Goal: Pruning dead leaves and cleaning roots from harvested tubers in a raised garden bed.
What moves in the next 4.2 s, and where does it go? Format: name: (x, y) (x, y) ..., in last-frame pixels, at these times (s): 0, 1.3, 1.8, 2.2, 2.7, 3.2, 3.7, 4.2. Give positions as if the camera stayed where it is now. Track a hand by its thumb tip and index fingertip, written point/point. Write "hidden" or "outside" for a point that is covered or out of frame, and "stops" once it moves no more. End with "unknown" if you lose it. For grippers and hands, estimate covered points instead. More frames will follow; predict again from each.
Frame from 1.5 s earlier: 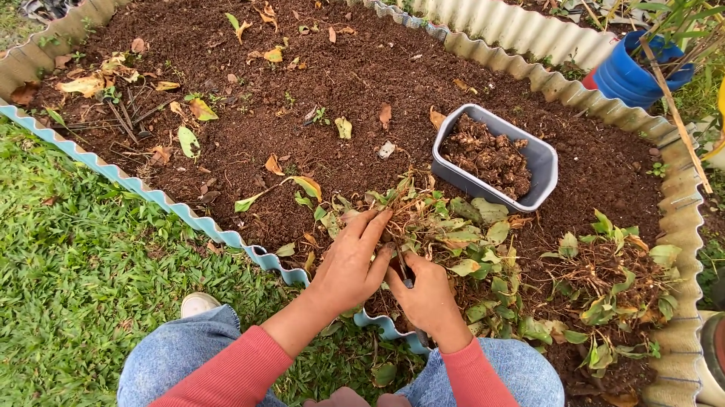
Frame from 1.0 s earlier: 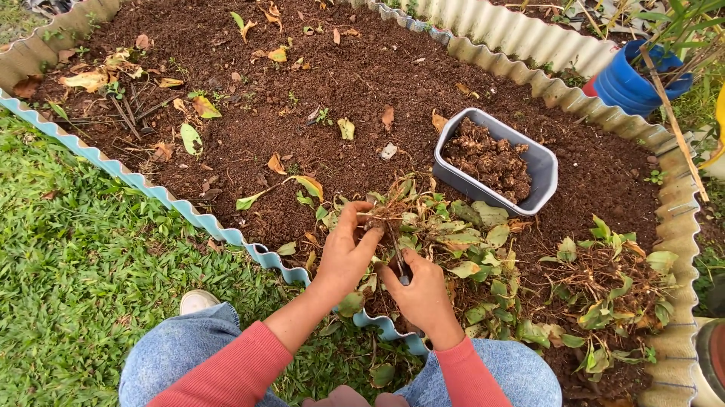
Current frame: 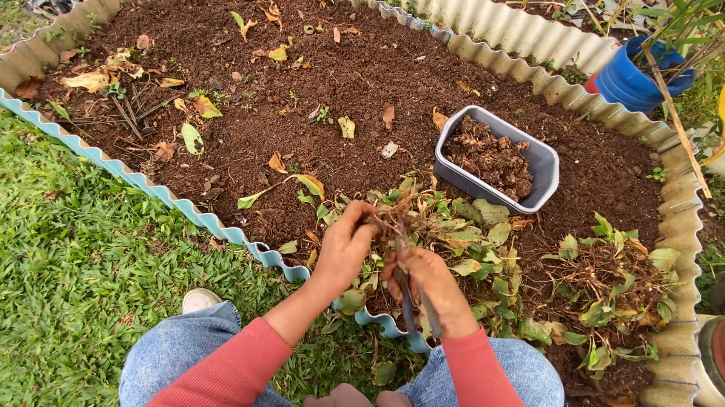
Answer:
metal pruning shears: (408, 277) (400, 261) (410, 264) (405, 258) (408, 268) (406, 282) (405, 264) (400, 268)
soil-covered tuber clump with roots: (389, 218) (387, 227) (389, 228) (387, 230) (374, 228) (380, 229) (381, 232) (379, 236)
left hand: (373, 227)/(375, 220) (372, 228)/(384, 221) (372, 227)/(379, 224) (376, 235)/(384, 227) (363, 216)/(365, 213) (377, 230)/(376, 224) (375, 231)/(381, 225) (366, 232)/(383, 223)
right hand: (395, 259)/(391, 269) (383, 269)/(406, 263) (387, 274)/(400, 247) (390, 271)/(406, 265) (385, 273)/(406, 253) (386, 274)/(389, 270) (386, 277)/(401, 251) (382, 280)/(407, 267)

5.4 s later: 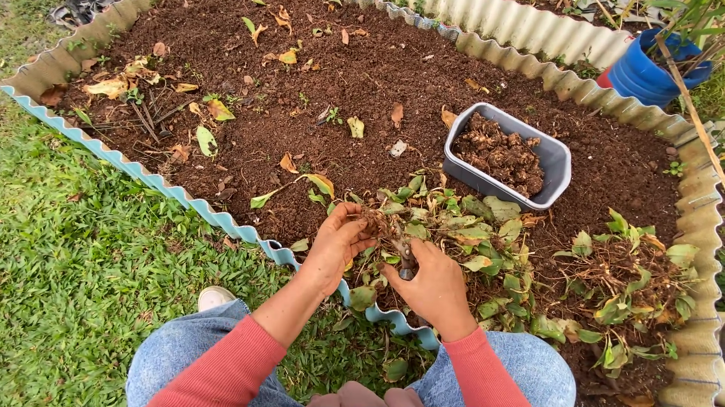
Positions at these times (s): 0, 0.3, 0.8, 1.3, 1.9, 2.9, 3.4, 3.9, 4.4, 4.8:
metal pruning shears: (404, 260) (404, 255) (406, 271) (405, 266) (412, 269) (426, 262) (427, 262) (416, 258) (417, 264) (414, 265)
left hand: (360, 219)/(363, 212) (361, 220)/(365, 217) (381, 243)/(392, 211) (384, 241)/(389, 210) (379, 248)/(391, 218) (371, 233)/(383, 216) (375, 231)/(381, 214) (379, 237)/(370, 209) (377, 225)/(380, 203) (383, 235)/(378, 218)
right hand: (382, 267)/(407, 247) (385, 267)/(409, 248) (382, 265)/(394, 254) (382, 267)/(396, 261) (386, 268)/(404, 260) (409, 256)/(431, 204) (403, 256)/(425, 212) (398, 271)/(417, 238) (396, 271)/(407, 248) (395, 271)/(408, 244)

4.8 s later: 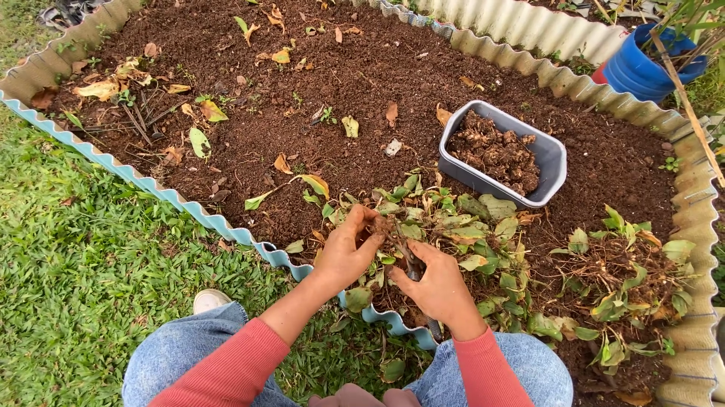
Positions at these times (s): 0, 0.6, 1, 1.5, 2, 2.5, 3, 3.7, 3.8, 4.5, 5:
metal pruning shears: (411, 266) (436, 252) (417, 264) (415, 257) (442, 251) (436, 253) (431, 256) (429, 250) (429, 248) (441, 247) (462, 237)
soil-covered tuber clump with roots: (376, 228) (378, 229) (381, 229) (383, 235) (381, 233) (403, 245) (399, 244) (399, 248) (398, 248) (406, 244) (394, 237)
left hand: (379, 236)/(375, 219) (383, 241)/(383, 218) (380, 242)/(376, 215) (385, 248)/(386, 220) (382, 247)/(385, 228) (398, 257)/(410, 241) (395, 253)/(400, 234) (390, 259)/(396, 240) (391, 257)/(396, 242) (399, 251)/(414, 233) (394, 242)/(399, 227)
right hand: (393, 272)/(405, 245) (418, 244)/(428, 241) (399, 273)/(410, 245) (403, 265)/(418, 234) (426, 246)/(425, 228) (403, 260)/(413, 235) (410, 254)/(414, 242) (409, 260)/(410, 241) (408, 254)/(410, 242) (428, 241)/(430, 237) (449, 240)/(450, 233)

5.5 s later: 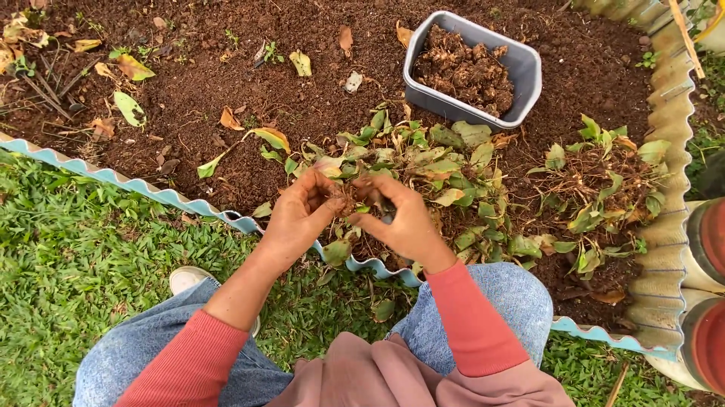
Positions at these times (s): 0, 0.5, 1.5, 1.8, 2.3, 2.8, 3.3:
metal pruning shears: (383, 209) (355, 207) (369, 194) (386, 206) (424, 210) (537, 123) (488, 74)
soil-covered tuber clump with roots: (341, 201) (337, 205) (317, 186) (337, 185) (326, 198) (316, 200) (308, 213)
left hand: (337, 198)/(332, 189) (329, 191)/(334, 198) (327, 194)/(325, 182) (331, 195)/(339, 174) (325, 195)/(336, 174) (329, 203)/(337, 187) (321, 215)/(326, 197)
right hand: (355, 215)/(358, 188) (339, 225)/(355, 197) (358, 202)/(359, 193) (362, 196)/(372, 184) (430, 163)/(422, 171) (602, 83)/(558, 91) (595, 40)/(565, 71)

